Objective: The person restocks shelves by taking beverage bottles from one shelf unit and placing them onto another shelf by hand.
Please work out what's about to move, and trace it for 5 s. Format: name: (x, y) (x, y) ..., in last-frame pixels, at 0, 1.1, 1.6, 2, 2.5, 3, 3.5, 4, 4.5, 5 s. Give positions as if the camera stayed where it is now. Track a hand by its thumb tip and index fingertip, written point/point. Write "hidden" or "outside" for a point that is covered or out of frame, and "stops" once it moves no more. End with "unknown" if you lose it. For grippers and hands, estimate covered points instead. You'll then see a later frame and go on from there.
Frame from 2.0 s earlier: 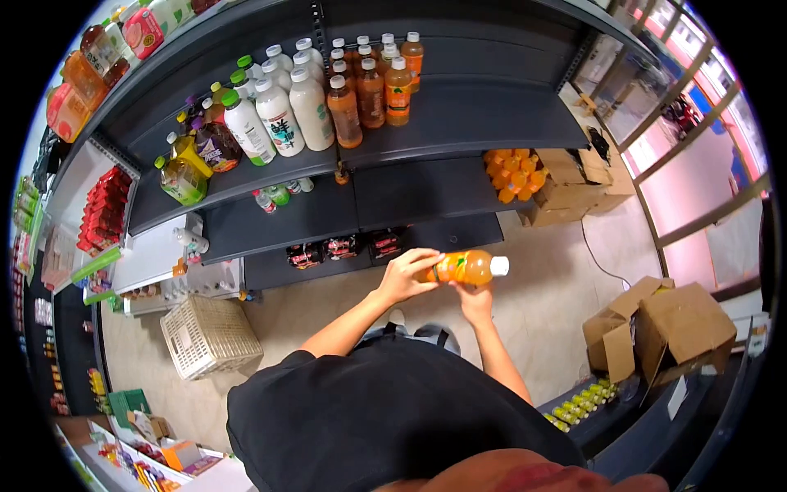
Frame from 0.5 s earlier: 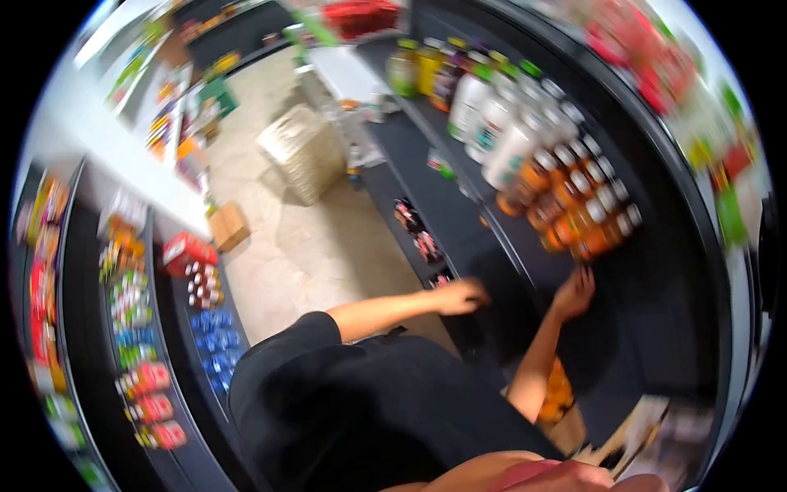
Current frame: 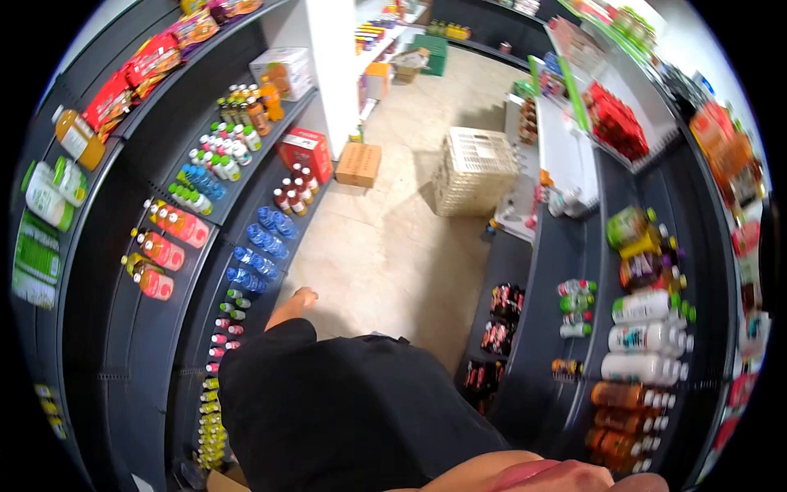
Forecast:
orange juice bottle with white cap: hidden outside outside outside outside outside outside (309, 43) (341, 147) (400, 206)
left hand: (319, 293)/(319, 295) (362, 217)/(360, 222) (363, 192)/(362, 194) (340, 152)/(340, 155) (336, 146)/(334, 150) (307, 16)/(303, 12) outside (325, 32)/(302, 34) (350, 123)/(338, 141) (401, 186)/(408, 207)
right hand: (462, 402)/(460, 403) (457, 184)/(457, 186) (381, 84)/(379, 84) (314, 7)/(312, 6) outside outside outside (316, 44)/(302, 35) (365, 130)/(346, 146) (399, 184)/(398, 207)

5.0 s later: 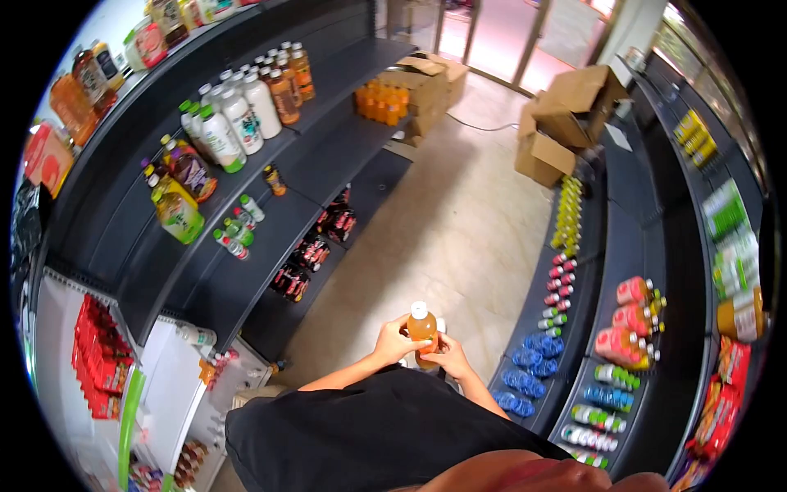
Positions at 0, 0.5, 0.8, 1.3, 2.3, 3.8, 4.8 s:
orange juice bottle with white cap: (423, 333) (458, 229) (479, 176) (424, 132) (307, 71) hidden hidden
left hand: (427, 341)/(422, 317) (470, 231)/(461, 204) (486, 177)/(479, 157) (427, 128)/(416, 116) (334, 81)/(316, 70) (467, 251)/(465, 250) (449, 364)/(447, 361)
right hand: (422, 356)/(425, 332) (454, 245)/(456, 232) (473, 190)/(475, 182) (424, 146)/(423, 135) (317, 77)/(313, 69) (402, 321)/(403, 323) (339, 396)/(340, 391)

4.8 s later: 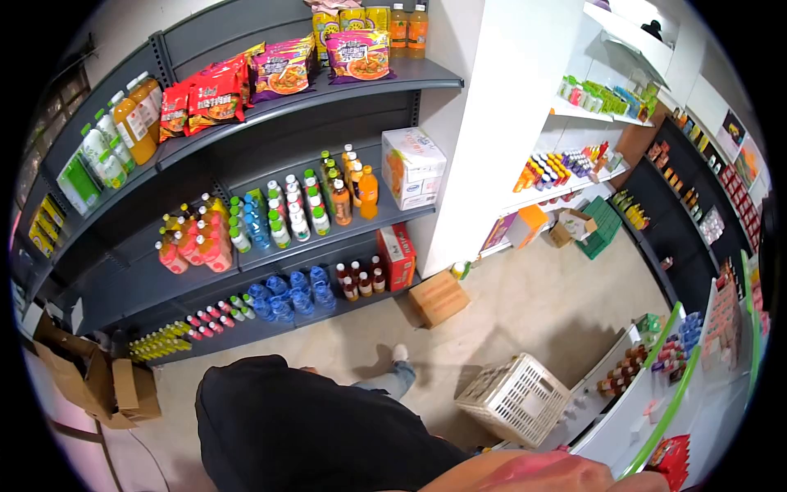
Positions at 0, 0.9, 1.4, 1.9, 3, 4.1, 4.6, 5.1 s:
orange juice bottle with white cap: (398, 31) (398, 31) (396, 35) (399, 35) (416, 119) (307, 447) (205, 488) outside
left hand: (331, 382)/(331, 384) (400, 304)/(403, 304) (383, 342)/(385, 344) (378, 312)/(377, 312) (421, 121)/(407, 106) (324, 434)/(308, 443) (217, 479)/(214, 491) outside
right hand: (438, 421)/(434, 424) (431, 65)/(431, 56) (390, 12)/outside (396, 14)/(395, 9) (422, 138)/(419, 123) (285, 441)/(281, 443) (222, 480)/(211, 483) outside

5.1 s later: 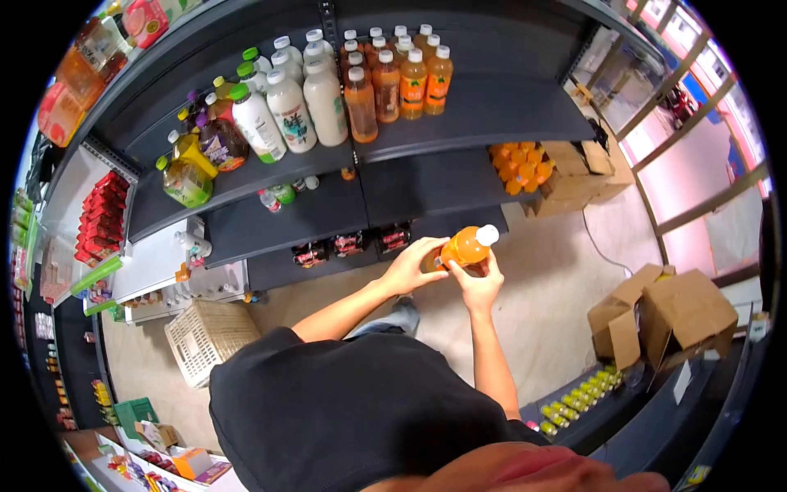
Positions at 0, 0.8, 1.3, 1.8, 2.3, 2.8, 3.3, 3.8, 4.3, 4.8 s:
orange juice bottle with white cap: (465, 247) (450, 83) (455, 80) (452, 91) hidden hidden hidden hidden hidden hidden
left hand: (446, 274)/(448, 239) (440, 116)/(428, 102) (439, 116)/(429, 105) (385, 250)/(378, 249) (326, 401)/(323, 400) (270, 457)/(270, 455) outside outside outside outside
right hand: (452, 261)/(474, 239) (445, 105)/(453, 89) (453, 113)/(458, 98) (381, 225)/(379, 222) (319, 394)/(316, 393) (273, 450)/(271, 452) outside unknown

